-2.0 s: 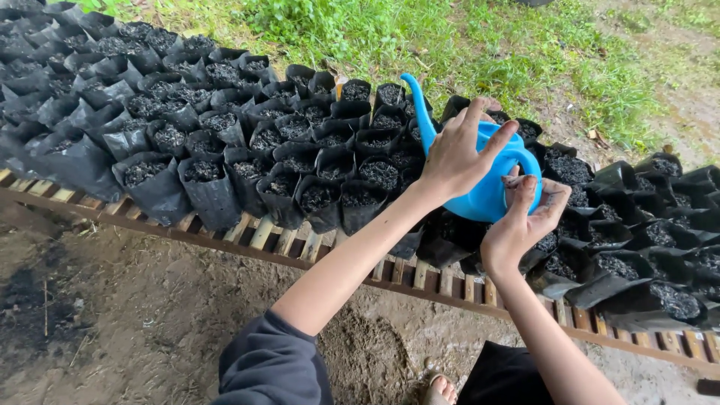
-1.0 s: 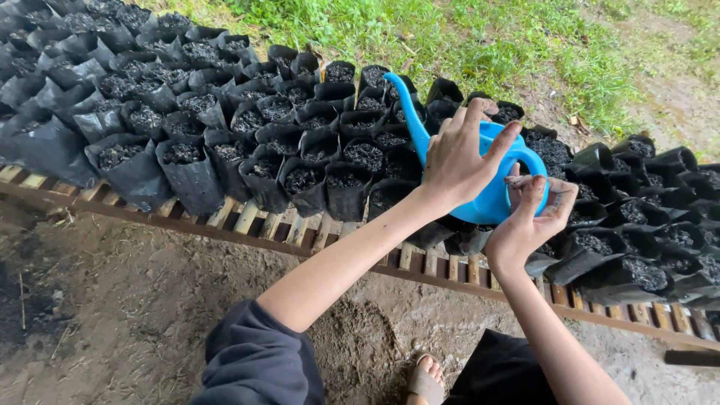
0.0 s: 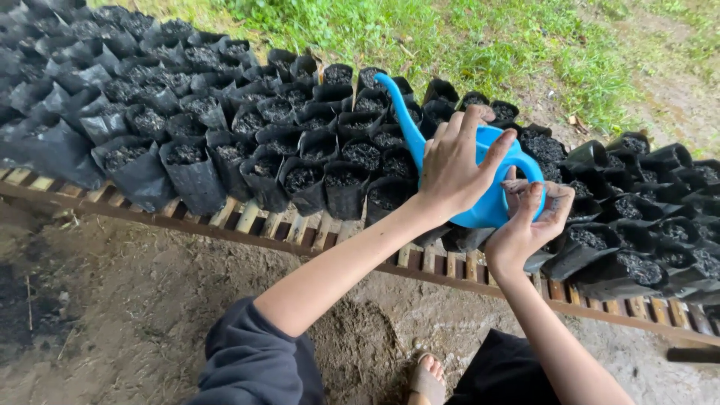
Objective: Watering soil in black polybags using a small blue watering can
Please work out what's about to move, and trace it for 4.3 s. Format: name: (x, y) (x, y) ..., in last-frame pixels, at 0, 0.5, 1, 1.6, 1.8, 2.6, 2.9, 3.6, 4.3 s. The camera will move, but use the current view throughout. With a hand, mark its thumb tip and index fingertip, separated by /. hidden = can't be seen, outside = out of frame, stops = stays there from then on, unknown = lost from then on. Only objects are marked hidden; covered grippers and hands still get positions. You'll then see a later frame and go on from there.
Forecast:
small blue watering can: (481, 178) (482, 182) (485, 187) (485, 181) (497, 178) (489, 184) (488, 188) (489, 193) (496, 200)
left hand: (513, 133)/(490, 115) (511, 137)/(490, 122) (506, 140)/(490, 131) (504, 129)/(489, 123) (521, 127)/(504, 120) (513, 139)/(493, 131) (514, 144)/(493, 133) (510, 146)/(493, 136) (530, 165)/(508, 143)
right hand: (542, 183)/(534, 191) (543, 185)/(536, 197) (544, 188)/(536, 200) (545, 178)/(536, 191) (558, 178)/(548, 191) (556, 186)/(546, 201) (560, 189)/(553, 207) (557, 193)/(548, 206) (560, 204)/(556, 224)

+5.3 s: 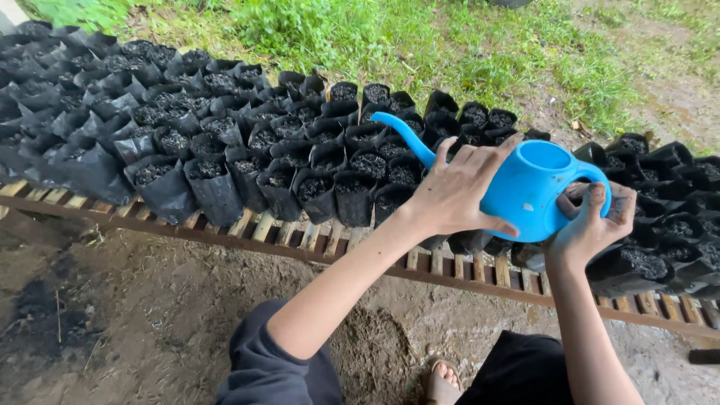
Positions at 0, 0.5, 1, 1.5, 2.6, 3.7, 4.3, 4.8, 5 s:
small blue watering can: (523, 191) (522, 191) (517, 196) (530, 201) (525, 206) (522, 205) (542, 170) (526, 158) (516, 159)
left hand: (519, 239)/(518, 137) (493, 244)/(534, 177) (496, 223)/(535, 183) (507, 253)/(547, 188) (509, 260)/(541, 192) (507, 264)/(540, 189) (528, 239)/(567, 140) (542, 155)/(537, 111) (532, 149)/(525, 116)
right hand: (601, 180)/(597, 194) (595, 182)/(586, 192) (585, 180)/(574, 184) (600, 185)/(587, 196) (594, 181)/(585, 187) (588, 180)/(581, 187) (619, 156)/(601, 171) (580, 149)/(576, 161) (568, 150)/(568, 161)

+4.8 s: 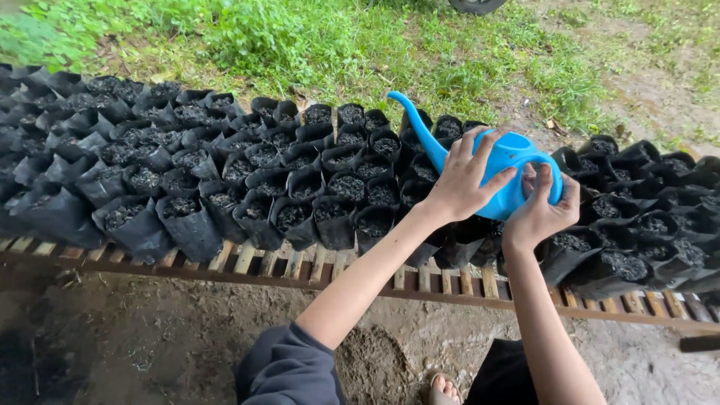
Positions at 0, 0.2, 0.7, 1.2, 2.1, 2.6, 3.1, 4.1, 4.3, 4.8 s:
small blue watering can: (499, 174) (490, 175) (489, 178) (490, 180) (490, 179) (487, 178) stops
left hand: (514, 172)/(505, 128) (504, 167)/(495, 133) (505, 172)/(493, 141) (508, 174)/(492, 140) (505, 174)/(492, 139) (503, 172)/(490, 137) (498, 170)/(487, 138) (493, 168)/(482, 138) (493, 166)/(479, 140) (499, 172)/(482, 145)
right hand: (550, 163)/(548, 173) (539, 164)/(540, 173) (537, 165)/(538, 175) (536, 165)/(537, 175) (535, 164)/(536, 175) (532, 162)/(534, 174) (527, 159)/(531, 173) (518, 157)/(525, 170) (517, 157)/(524, 170) (522, 161)/(527, 172)

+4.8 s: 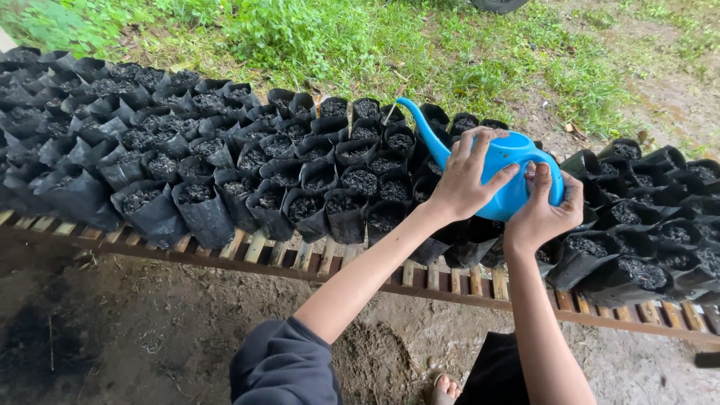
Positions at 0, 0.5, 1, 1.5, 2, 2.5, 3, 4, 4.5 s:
small blue watering can: (501, 177) (517, 183) (522, 188) (531, 190) (540, 198) (542, 204) (543, 206) (538, 204) (534, 206)
left hand: (517, 169)/(501, 140) (539, 176)/(520, 147) (542, 181)/(528, 152) (557, 186)/(540, 154) (574, 201)/(548, 165) (581, 210)/(545, 172) (582, 212)/(545, 174) (582, 210)/(543, 176) (579, 213)/(540, 184)
right hand: (542, 158)/(546, 171) (567, 168)/(569, 178) (578, 174)/(576, 186) (592, 182)/(583, 191) (609, 186)/(598, 197) (613, 190)/(602, 201) (612, 191)/(603, 203) (613, 188)/(601, 202) (607, 183)/(597, 200)

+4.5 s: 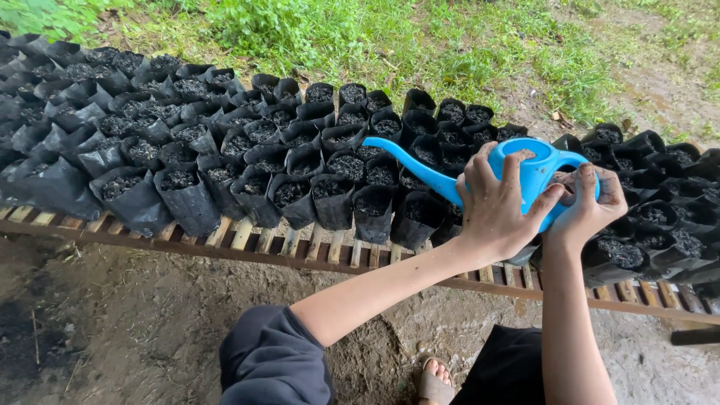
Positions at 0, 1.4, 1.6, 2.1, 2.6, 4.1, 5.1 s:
small blue watering can: (516, 188) (507, 190) (505, 191) (504, 189) (508, 174) (525, 163) (570, 191)
left hand: (557, 191)/(521, 165) (546, 194)/(515, 166) (542, 194)/(514, 165) (539, 191)/(517, 160) (555, 169)/(533, 136) (540, 148)/(515, 117) (599, 215)/(559, 146)
right hand: (587, 164)/(578, 181) (577, 161)/(565, 182) (573, 160)/(564, 178) (574, 160)/(562, 180) (589, 159)/(570, 185) (584, 156)/(574, 179) (656, 167)/(641, 194)

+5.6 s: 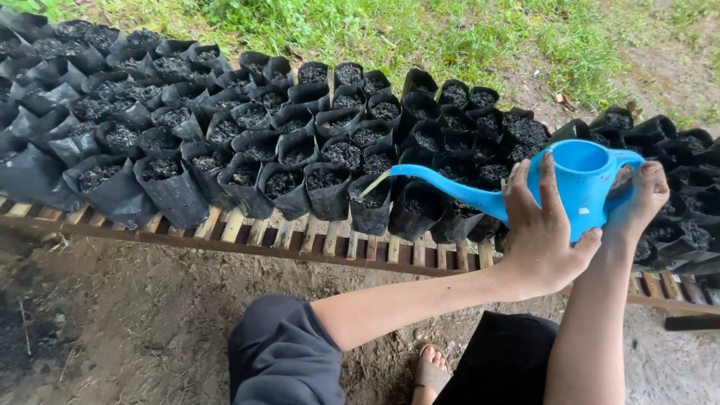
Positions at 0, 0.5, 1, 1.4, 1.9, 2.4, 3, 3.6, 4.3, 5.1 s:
small blue watering can: (568, 192) (564, 175) (548, 150) (540, 146) (543, 149) (562, 153) (575, 165) (579, 172) (588, 175) (584, 177)
left hand: (596, 229)/(547, 157) (594, 190)/(561, 127) (571, 155)/(540, 97) (554, 145)/(522, 100) (557, 154)/(531, 107) (557, 150)/(529, 114) (590, 211)/(564, 114) (587, 220)/(576, 127) (583, 232)/(580, 135) (582, 226)/(575, 136)
right hand: (646, 163)/(640, 187) (645, 159)/(619, 167) (630, 149)/(606, 178) (615, 147)/(592, 183) (621, 150)/(598, 186) (655, 153)/(627, 191) (670, 159)/(647, 190) (647, 170)/(639, 166) (655, 173)/(661, 163) (668, 167)/(659, 167)

